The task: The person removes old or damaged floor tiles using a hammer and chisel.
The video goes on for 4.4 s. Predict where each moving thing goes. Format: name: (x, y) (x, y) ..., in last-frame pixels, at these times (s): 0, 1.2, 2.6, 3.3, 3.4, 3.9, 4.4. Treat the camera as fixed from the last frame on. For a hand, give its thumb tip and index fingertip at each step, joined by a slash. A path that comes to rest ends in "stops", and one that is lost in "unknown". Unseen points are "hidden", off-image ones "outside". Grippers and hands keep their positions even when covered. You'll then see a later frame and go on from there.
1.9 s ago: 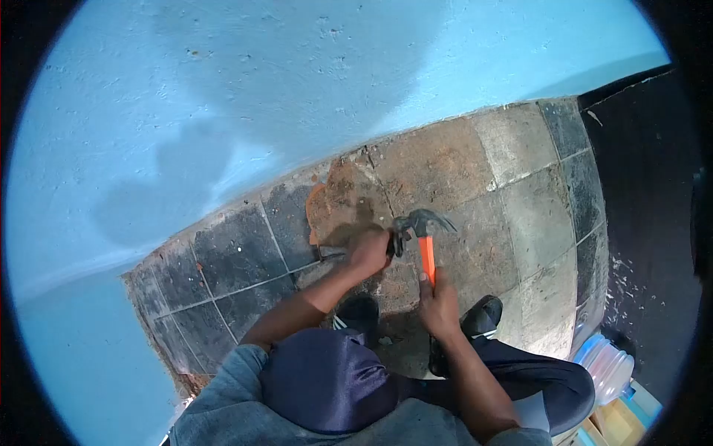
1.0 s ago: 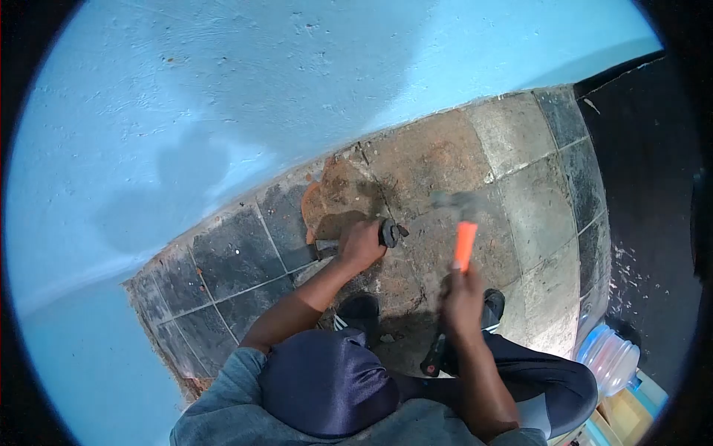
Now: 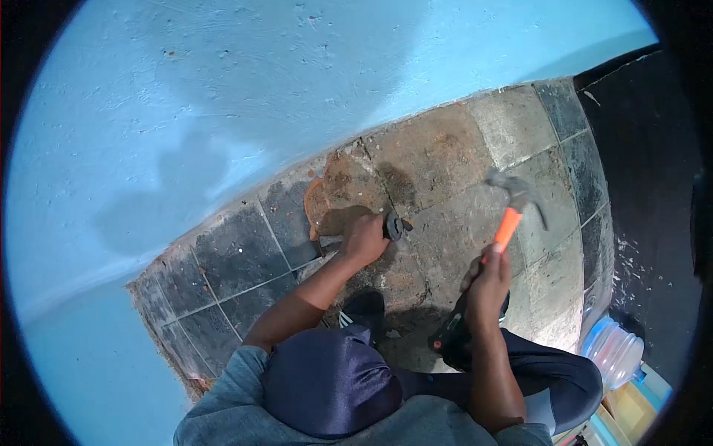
claw hammer with orange and black handle: (495, 254) (476, 253) (479, 235) (506, 217) (504, 217) (422, 251) (486, 250)
chisel with black hand guard: (363, 234) (337, 224) (368, 176) (377, 178) (373, 180) stops
left hand: (388, 234)/(383, 223) (358, 228)/(351, 214) (379, 186)/(390, 176) (388, 194)/(404, 170) (391, 195)/(404, 174) (395, 190)/(402, 178) (389, 191)/(397, 175)
right hand: (497, 244)/(482, 255) (472, 239)/(465, 249) (478, 221)/(471, 236) (507, 190)/(500, 205) (504, 192)/(499, 207) (421, 237)/(413, 244) (496, 243)/(482, 236)

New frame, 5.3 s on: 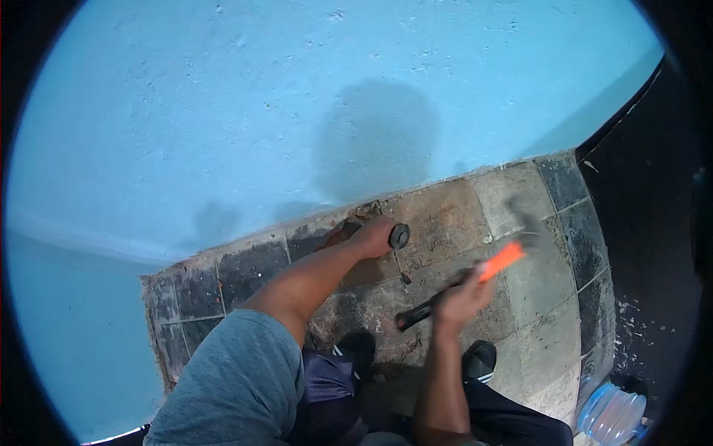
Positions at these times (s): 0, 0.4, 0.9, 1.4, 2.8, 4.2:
claw hammer with orange and black handle: (477, 277) (414, 298) (406, 300) (437, 296) (548, 294) (425, 295)
right hand: (483, 266)/(470, 268) (415, 282)/(410, 291) (408, 286)/(401, 297) (440, 285)/(436, 289) (577, 288)/(558, 282) (430, 284)/(418, 293)

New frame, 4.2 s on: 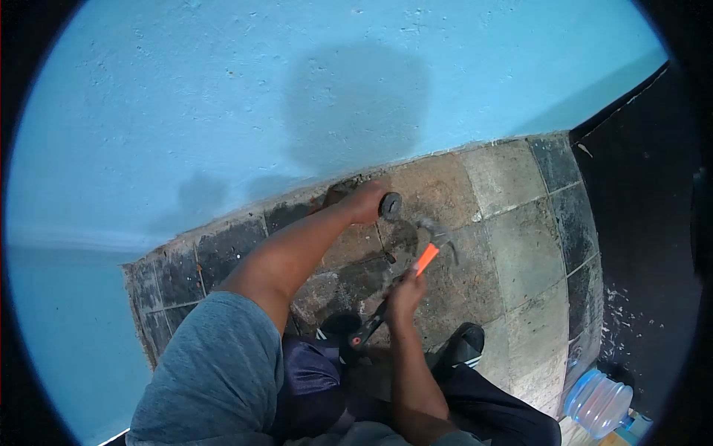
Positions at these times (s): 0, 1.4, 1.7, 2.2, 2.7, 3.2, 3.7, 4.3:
claw hammer with orange and black handle: (411, 277) (444, 272) (419, 274) (508, 265) (459, 259) (418, 265) (468, 263) (495, 257)
chisel with black hand guard: (371, 197) (373, 200) (377, 198) (375, 198) (377, 197) (377, 197) (376, 215) (361, 211)
left hand: (383, 211)/(387, 206) (381, 211)/(388, 208) (384, 209)/(391, 206) (385, 210)/(388, 202) (384, 208)/(391, 199) (386, 206)/(386, 202) (388, 224)/(392, 216) (371, 223)/(378, 214)
right hand: (416, 265)/(404, 274) (457, 258)/(441, 267) (427, 259)/(415, 269) (528, 257)/(508, 256) (471, 242)/(456, 252) (421, 249)/(411, 259) (480, 247)/(467, 255) (512, 247)/(492, 250)

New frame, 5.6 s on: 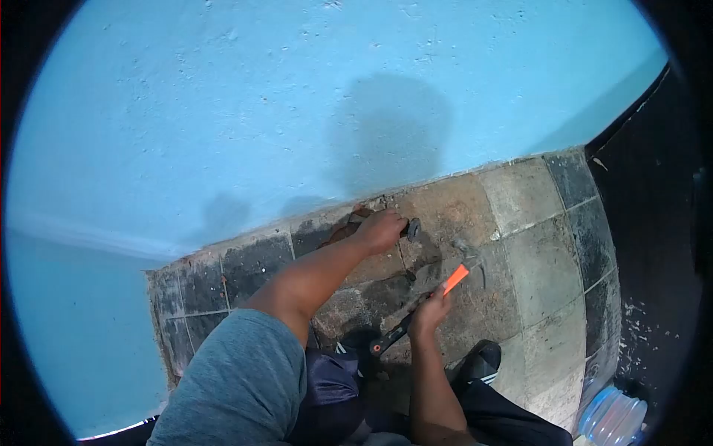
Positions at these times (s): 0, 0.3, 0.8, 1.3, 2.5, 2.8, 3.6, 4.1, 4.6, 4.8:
claw hammer with orange and black handle: (436, 297) (447, 286) (418, 294) (435, 294) (470, 292) (471, 294) (506, 234) stops
chisel with black hand guard: (384, 223) (383, 223) (386, 224) (385, 224) (373, 213) (399, 240) (441, 231) (209, 341) (384, 445) (428, 438)
left hand: (396, 234)/(398, 227) (396, 238)/(403, 221) (396, 237)/(402, 222) (396, 236)/(401, 223) (376, 228)/(385, 211) (411, 254)/(412, 241) (461, 239)/(450, 223) (227, 333)/(215, 320) (386, 438)/(389, 441) (439, 427)/(443, 432)
right hand: (444, 281)/(431, 291) (462, 272)/(446, 279) (426, 280)/(415, 290) (450, 282)/(446, 282) (485, 274)/(473, 282) (479, 276)/(468, 286) (438, 206)/(439, 202) (328, 269)/(331, 262) (395, 305)/(395, 296) (379, 317)/(378, 310)

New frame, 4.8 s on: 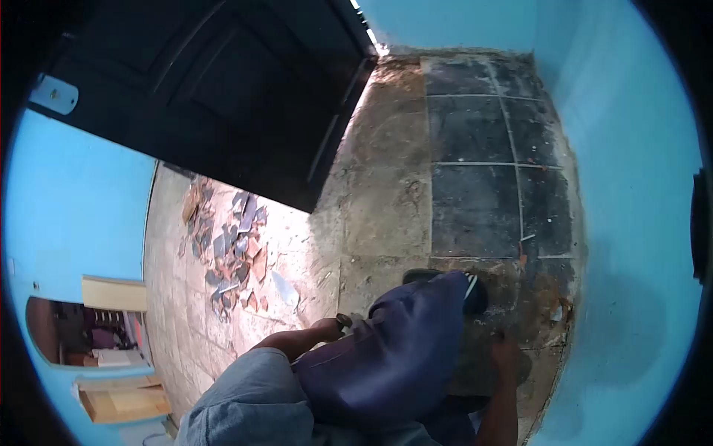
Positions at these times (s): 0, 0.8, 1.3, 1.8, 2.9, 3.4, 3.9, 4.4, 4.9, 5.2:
pointed steel trowel with pale handle: (292, 299) (295, 300) (544, 218) (562, 372) (552, 356) (528, 353) (537, 301) (534, 319) (519, 315) (479, 352)
small pale tile shard: (557, 313) (557, 313) (557, 313) (557, 313) (557, 313) (557, 313) (557, 313) (557, 313) (445, 214) (431, 205)
left hand: (350, 337)/(340, 337) (320, 313)/(311, 311) (510, 260)/(508, 246) outside (483, 438)/(504, 426) (471, 437)/(496, 426) (472, 436)/(497, 424) (476, 434)/(502, 420) (474, 437)/(501, 424) (475, 442)/(503, 430)
right hand: (496, 334)/(499, 331) (469, 322)/(471, 319) (523, 246)/(523, 238) (545, 379)/(558, 374) (526, 365)/(536, 364) (503, 364)/(512, 360) (516, 314)/(524, 313) (511, 323)/(518, 324) (492, 328)/(504, 324) (457, 347)/(464, 349)

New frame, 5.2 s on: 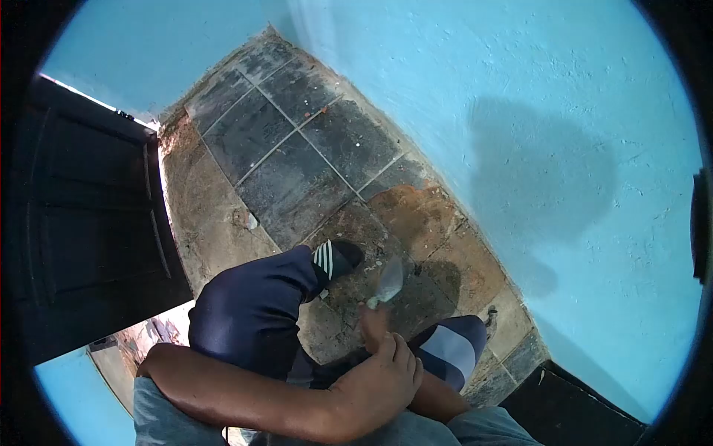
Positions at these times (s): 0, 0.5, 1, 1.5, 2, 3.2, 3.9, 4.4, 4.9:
claw hammer with orange and black handle: (489, 320) (489, 320) (489, 320) (489, 320) (489, 320) (489, 320) (481, 351) (474, 352) (469, 343)
pointed steel trowel with pale handle: (383, 293) (360, 257) (351, 247) (292, 218) (291, 233) (412, 304) (411, 290) stops
small pale tile shard: (252, 221) (252, 221) (252, 221) (252, 221) (231, 271) hidden hidden hidden hidden
right hand: (363, 304)/(373, 300) (355, 276)/(363, 265) (359, 263)/(366, 257) (292, 247)/(293, 229) (306, 239)/(294, 231) (431, 313)/(433, 307) (450, 341)/(458, 343) (453, 342)/(469, 344) (453, 344)/(466, 343)

